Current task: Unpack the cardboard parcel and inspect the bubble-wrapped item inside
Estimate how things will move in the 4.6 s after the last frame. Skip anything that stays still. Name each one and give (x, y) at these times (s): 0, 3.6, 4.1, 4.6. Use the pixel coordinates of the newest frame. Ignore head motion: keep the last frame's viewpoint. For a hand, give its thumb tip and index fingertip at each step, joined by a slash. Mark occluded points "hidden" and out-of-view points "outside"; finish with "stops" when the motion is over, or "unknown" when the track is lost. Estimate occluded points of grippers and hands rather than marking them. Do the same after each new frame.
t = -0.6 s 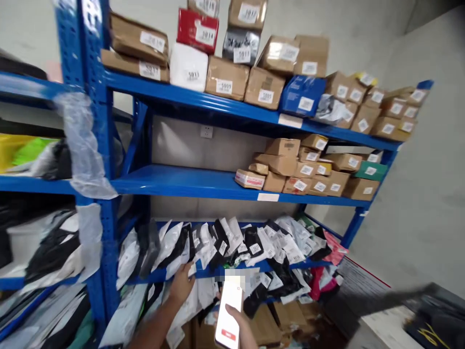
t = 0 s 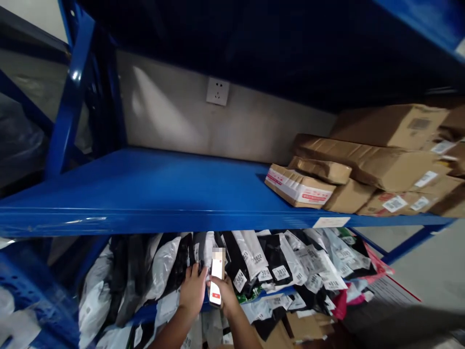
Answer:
white mailer bag labelled 5027: (206, 252) (246, 330) outside hidden
left hand: (200, 279)/(206, 270) outside unknown

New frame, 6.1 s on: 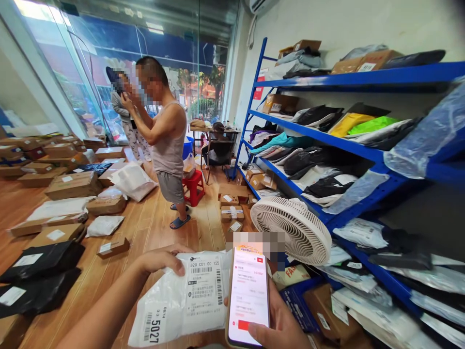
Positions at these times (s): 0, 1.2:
smartphone: (248, 296) (251, 313)
white mailer bag labelled 5027: (185, 299) (177, 309)
left hand: (178, 277)/(192, 273) (171, 286)/(186, 278)
right hand: (253, 327)/(243, 266) outside/(250, 278)

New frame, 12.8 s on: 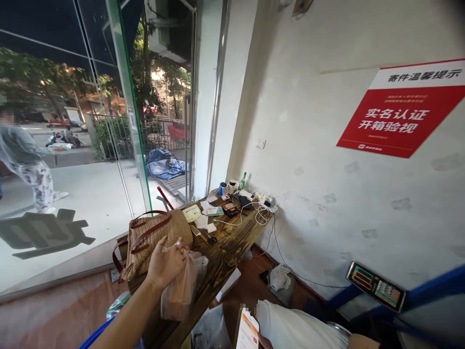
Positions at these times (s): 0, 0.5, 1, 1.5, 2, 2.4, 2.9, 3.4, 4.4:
clear plastic bag: (182, 283) (222, 210) (205, 221) (198, 249) (198, 255) (198, 249) (199, 256) (198, 250) (192, 249)
small cardboard box with orange tape: (179, 291) (203, 245) (194, 267) (191, 268) (193, 277) (188, 282) (191, 288) (194, 311) (191, 299)
left hand: (171, 236)/(178, 240) (185, 247)/(192, 246) (167, 305)/(155, 312) (189, 294)/(168, 277) (184, 311)/(164, 289) (173, 322)/(156, 292) (178, 317)/(163, 281) (187, 346)/(160, 319) (157, 319)/(143, 327)

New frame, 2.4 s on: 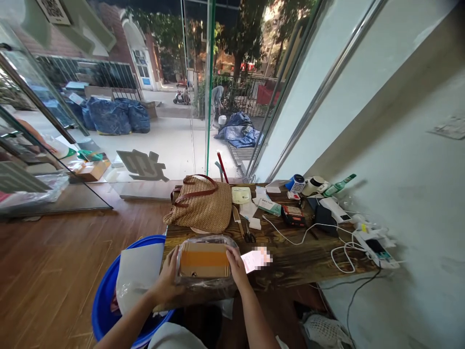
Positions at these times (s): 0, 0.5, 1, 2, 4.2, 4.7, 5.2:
clear plastic bag: (206, 266) (207, 270) (205, 265) (198, 255) (214, 296) stops
small cardboard box with orange tape: (205, 262) (206, 268) (199, 291) (201, 279) (187, 254) (192, 266) (192, 269)
left hand: (180, 284)/(179, 247) (185, 284)/(186, 244) (180, 317)/(174, 271) (171, 269)/(165, 263) (186, 280)/(177, 249) (187, 271)/(175, 255) (177, 269)/(174, 269)

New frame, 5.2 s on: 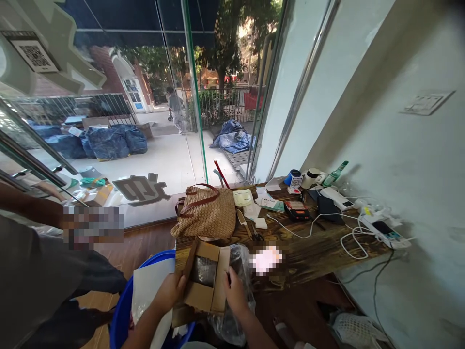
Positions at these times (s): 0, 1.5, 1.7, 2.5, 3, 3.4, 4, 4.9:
small cardboard box with orange tape: (206, 276) (202, 271) (203, 271) (201, 272) (201, 276) (204, 278) (201, 288) (191, 295)
bubble-wrapped item: (205, 271) (202, 265) (204, 264) (204, 260) (202, 268) (200, 268) (194, 264) (203, 248)
left hand: (191, 277)/(189, 278) (188, 298)/(195, 285) (189, 303)/(193, 287) (187, 298)/(186, 288) (188, 299)/(187, 287) (194, 301)/(189, 284) (190, 295)/(189, 276) (196, 268)/(185, 245)
right hand: (225, 271)/(221, 274) (209, 282)/(206, 267) (207, 299)/(204, 266) (199, 279)/(199, 276) (206, 275)/(204, 276) (207, 262)/(209, 260) (205, 254)/(213, 248) (223, 239)/(221, 238)

